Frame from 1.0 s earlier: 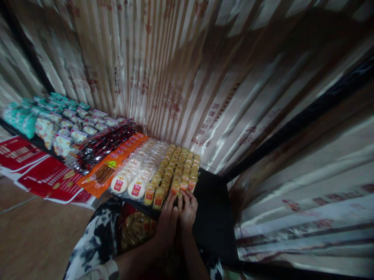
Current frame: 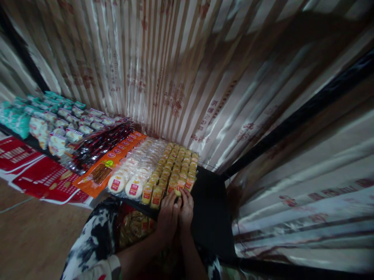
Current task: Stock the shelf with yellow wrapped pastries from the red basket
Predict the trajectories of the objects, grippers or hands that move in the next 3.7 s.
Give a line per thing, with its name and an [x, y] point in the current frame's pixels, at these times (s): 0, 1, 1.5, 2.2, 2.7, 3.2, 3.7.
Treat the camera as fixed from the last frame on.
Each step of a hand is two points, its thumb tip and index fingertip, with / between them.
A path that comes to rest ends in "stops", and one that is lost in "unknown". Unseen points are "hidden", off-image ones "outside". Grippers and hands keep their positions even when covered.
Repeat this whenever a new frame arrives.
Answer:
yellow wrapped pastry: hidden hidden hidden [142, 232] [156, 233] [172, 223] [175, 225]
left hand: [176, 205]/[178, 195] [133, 243]/[135, 237] [132, 244]/[133, 239] [139, 233]/[138, 234] [156, 224]/[152, 229] [164, 222]/[166, 215] [166, 230]/[170, 216]
right hand: [181, 199]/[179, 190] [141, 247]/[136, 239] [128, 250]/[126, 250] [140, 248]/[143, 236] [162, 243]/[161, 231] [185, 233]/[179, 224] [188, 231]/[188, 216]

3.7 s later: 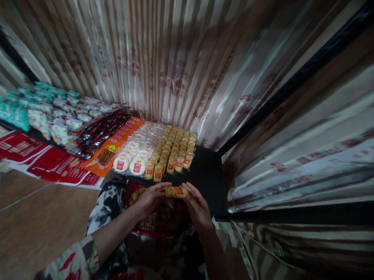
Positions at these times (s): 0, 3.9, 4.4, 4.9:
yellow wrapped pastry: [176, 191] [198, 144] stops
yellow wrapped pastry: hidden hidden [153, 209] [167, 202]

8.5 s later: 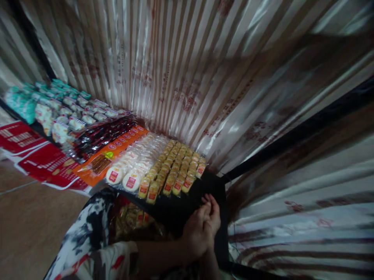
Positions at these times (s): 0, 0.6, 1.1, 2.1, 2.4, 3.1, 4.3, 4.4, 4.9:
yellow wrapped pastry: hidden hidden hidden [152, 232] [158, 234] [182, 228] [200, 221] [200, 219] [205, 211]

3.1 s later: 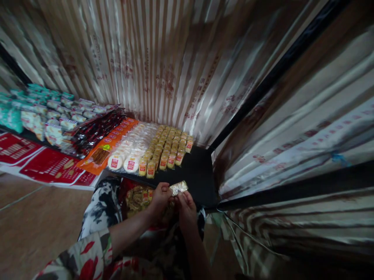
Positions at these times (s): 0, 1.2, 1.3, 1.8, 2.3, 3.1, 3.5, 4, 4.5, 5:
yellow wrapped pastry: [178, 187] [192, 180] [192, 179] [196, 173] [193, 152] [190, 146] [190, 146] [188, 149] stops
left hand: [174, 189]/[169, 185] [187, 178]/[186, 170] [188, 178]/[187, 168] [191, 181]/[192, 173] [196, 162]/[195, 158] [192, 157]/[189, 154] [193, 159]/[191, 155] [189, 180]/[190, 175] [148, 221]/[151, 218] [158, 190]/[160, 185]
right hand: [179, 193]/[180, 187] [196, 188]/[199, 183] [198, 187]/[201, 180] [197, 175]/[198, 173] [194, 153]/[196, 149] [190, 150]/[191, 147] [190, 151]/[192, 147] [189, 163]/[192, 160] [152, 207]/[150, 201] unknown

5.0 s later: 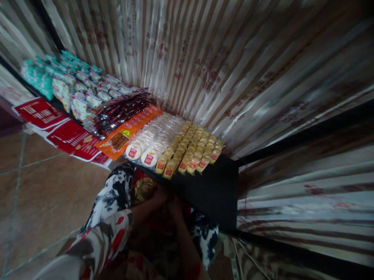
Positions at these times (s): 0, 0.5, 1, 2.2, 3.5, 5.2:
yellow wrapped pastry: hidden hidden [161, 204] [194, 201] [214, 162] [212, 162]
left hand: [170, 192]/[173, 186] [162, 197]/[164, 193] [155, 207]/[158, 200] [195, 202]/[194, 198] [220, 180]/[218, 169] [171, 200]/[175, 196]

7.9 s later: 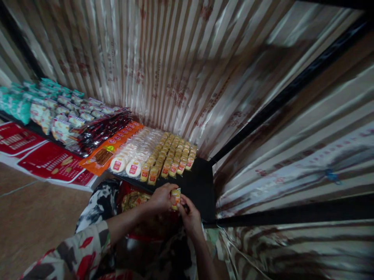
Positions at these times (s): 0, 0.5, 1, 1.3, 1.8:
yellow wrapped pastry: [175, 199] [195, 175] [190, 166] stops
left hand: [173, 197]/[179, 188] [192, 185]/[195, 178] [193, 179]/[191, 171] stops
right hand: [179, 204]/[179, 195] [196, 179]/[196, 176] [192, 170]/[192, 168] stops

